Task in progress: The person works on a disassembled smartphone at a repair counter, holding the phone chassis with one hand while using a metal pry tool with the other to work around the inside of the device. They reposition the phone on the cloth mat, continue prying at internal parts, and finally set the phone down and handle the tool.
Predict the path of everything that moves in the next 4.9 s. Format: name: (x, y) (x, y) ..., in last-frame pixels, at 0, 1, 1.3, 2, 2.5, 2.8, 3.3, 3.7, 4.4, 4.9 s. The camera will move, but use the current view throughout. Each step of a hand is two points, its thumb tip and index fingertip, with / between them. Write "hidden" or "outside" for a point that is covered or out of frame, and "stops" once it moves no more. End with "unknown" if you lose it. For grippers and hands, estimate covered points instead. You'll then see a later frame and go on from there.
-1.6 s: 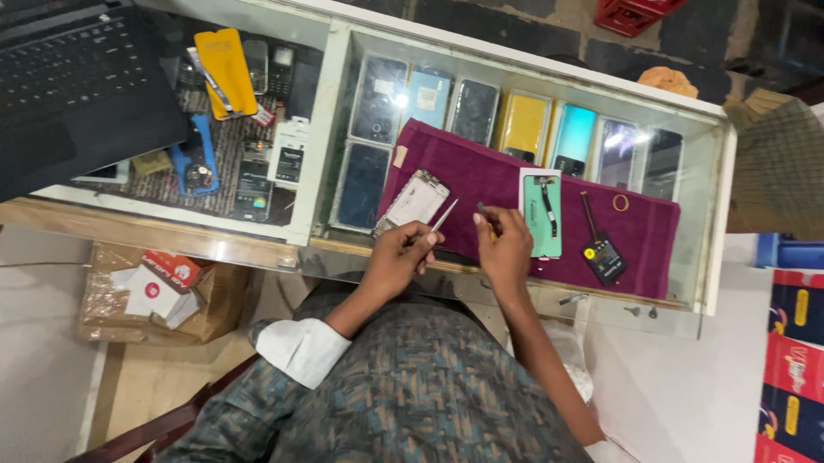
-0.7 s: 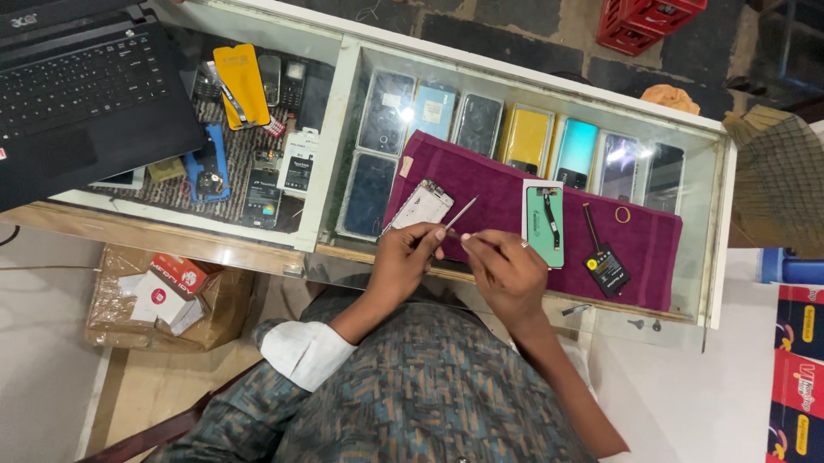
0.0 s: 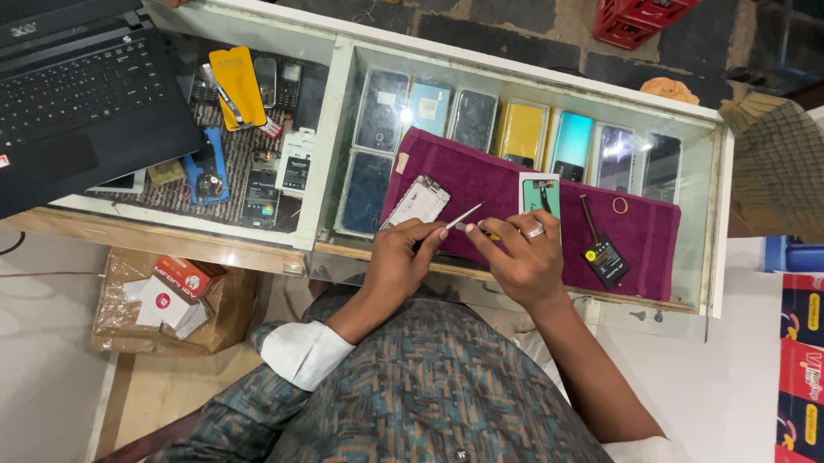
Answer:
metal tweezers: (456, 221) (460, 241) (441, 248) (430, 243) (447, 239) (460, 230) (459, 230) (469, 237) (467, 242) (476, 256)
left hand: (444, 232)/(448, 226) (457, 244)/(453, 254) (428, 255)/(426, 265) (421, 257)/(425, 275) (443, 255)/(442, 255) (452, 248)/(450, 250) (455, 245)/(464, 249) (456, 249)/(462, 249) (455, 255)/(463, 254) (460, 263)/(460, 288)
right hand: (490, 238)/(471, 226) (491, 233)/(485, 242) (569, 206)/(562, 206) (483, 217)/(488, 206) (477, 227)/(476, 222) (489, 219)/(483, 215) (524, 232)/(504, 248) (501, 251)/(499, 245) (518, 242)/(496, 245) (485, 263)/(470, 256)

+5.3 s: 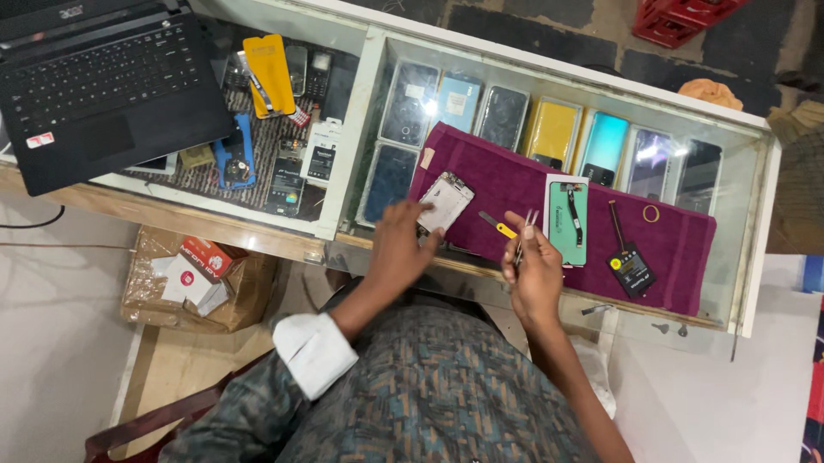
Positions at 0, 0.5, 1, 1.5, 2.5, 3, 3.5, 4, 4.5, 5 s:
disassembled white smartphone chassis: (442, 207) (437, 212) (438, 212) (438, 216) (438, 218) (433, 219) (458, 243) (458, 253) (449, 267) (441, 276)
metal tweezers: (524, 238) (460, 226) (455, 223) (452, 224) (453, 221) (470, 232) (472, 252) (474, 257) (463, 263) (456, 269)
left hand: (443, 230)/(434, 208) (438, 228)/(412, 192) (437, 231)/(417, 205) (439, 235)/(416, 219) (440, 232)/(420, 217) (435, 239)/(428, 212) (459, 267)/(465, 254) (460, 273)/(467, 259) (455, 280)/(460, 269) (449, 285)/(452, 274)
right hand: (524, 224)/(503, 213) (456, 221)/(458, 206) (457, 225)/(452, 215) (455, 225)/(449, 216) (450, 223)/(446, 208) (467, 235)/(465, 218) (489, 272)/(477, 250) (488, 273)/(478, 255) (478, 282)/(466, 261) (481, 286)/(458, 263)

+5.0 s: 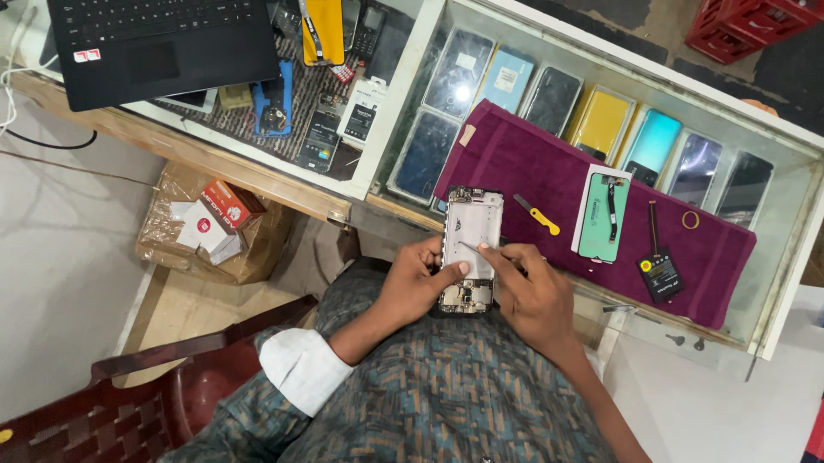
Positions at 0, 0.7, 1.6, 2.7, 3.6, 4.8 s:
metal tweezers: (479, 250) (495, 259) (496, 253) (491, 245) (502, 243) (502, 249)
left hand: (468, 265)/(472, 255) (474, 273)/(482, 261) (478, 270)/(486, 257) (476, 262)/(482, 251) (481, 260)/(490, 250) (480, 262)/(489, 250)
right hand: (501, 271)/(483, 243) (500, 272)/(498, 249) (506, 271)/(501, 248) (507, 263)/(498, 242) (514, 254)/(511, 240) (505, 256)/(513, 250)

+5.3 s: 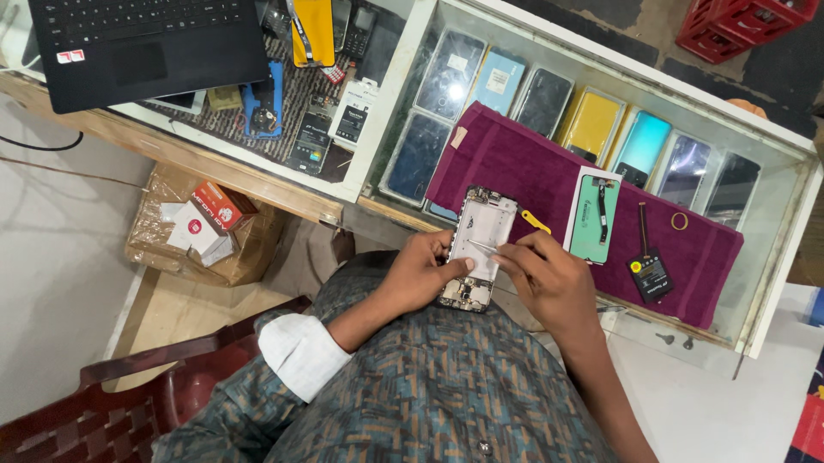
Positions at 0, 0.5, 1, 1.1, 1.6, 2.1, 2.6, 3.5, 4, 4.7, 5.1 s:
metal tweezers: (492, 252) (493, 252) (492, 237) (491, 236) (488, 238) (486, 240) (487, 241) (483, 236) (482, 239) (479, 235) (476, 235)
left hand: (472, 264)/(479, 255) (474, 264)/(481, 253) (470, 244)/(479, 229) (470, 241)/(479, 225) (470, 237)/(478, 235) (471, 239)/(475, 239) (472, 239)/(474, 245) (471, 231)/(461, 249) (471, 241)/(479, 236) stops
right hand: (498, 262)/(504, 249) (496, 257)/(503, 250) (502, 251)/(505, 240) (501, 250)/(503, 238) (495, 252)/(495, 236) (490, 250)/(488, 235) (499, 257)/(491, 238) (495, 256)/(483, 234) (497, 260)/(482, 235) (504, 256)/(483, 229) (507, 253)/(481, 226)

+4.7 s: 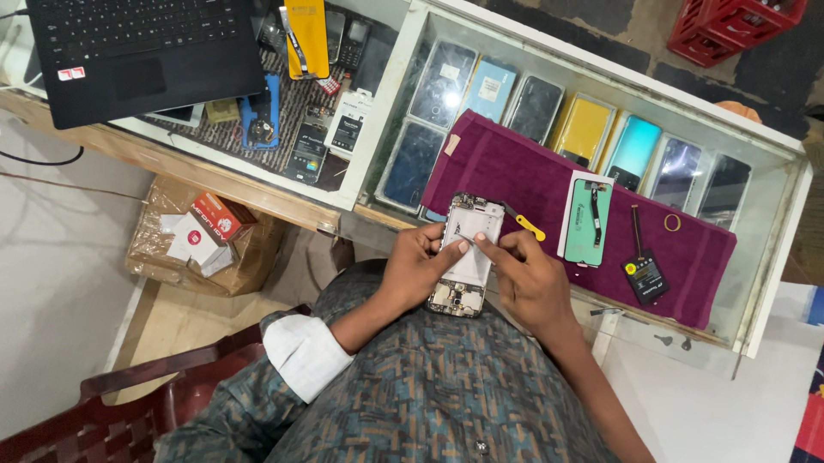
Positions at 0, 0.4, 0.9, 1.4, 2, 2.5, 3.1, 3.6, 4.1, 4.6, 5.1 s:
left hand: (465, 245)/(472, 240) (463, 245)/(471, 241) (470, 242)/(478, 240) (471, 238)/(473, 246) (466, 241)/(474, 242) (470, 237)/(453, 256) (470, 236)/(471, 243) (470, 239)/(474, 244) (473, 240)/(477, 245) stops
right hand: (500, 260)/(479, 234) (504, 258)/(477, 231) (497, 258)/(488, 235) (497, 262)/(487, 237) (492, 263)/(484, 241) (492, 263)/(484, 240) (486, 256)/(488, 237) (504, 261)/(488, 241) (497, 254)/(493, 236) stops

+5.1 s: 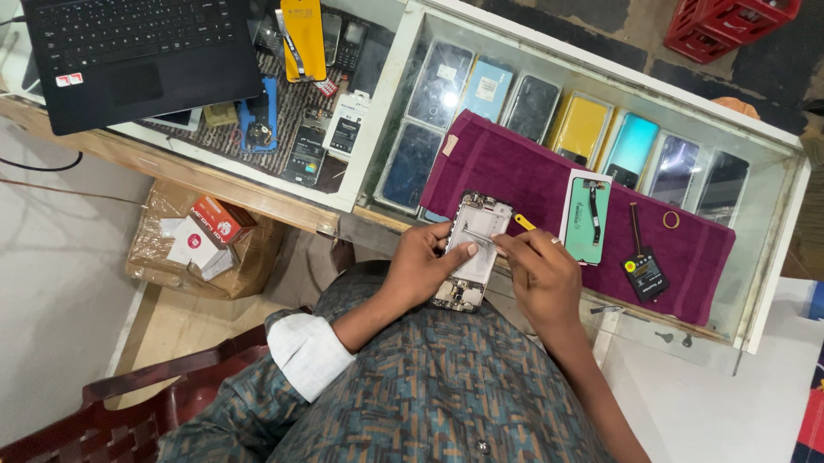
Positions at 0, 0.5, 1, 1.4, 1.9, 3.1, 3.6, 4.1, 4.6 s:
right hand: (504, 249)/(498, 235) (499, 247)/(498, 236) (497, 247)/(499, 237) (500, 245)/(500, 236) (498, 251)/(500, 238) (496, 252)/(493, 237) (494, 252)/(489, 235) (493, 254)/(485, 238) (487, 254)/(482, 237)

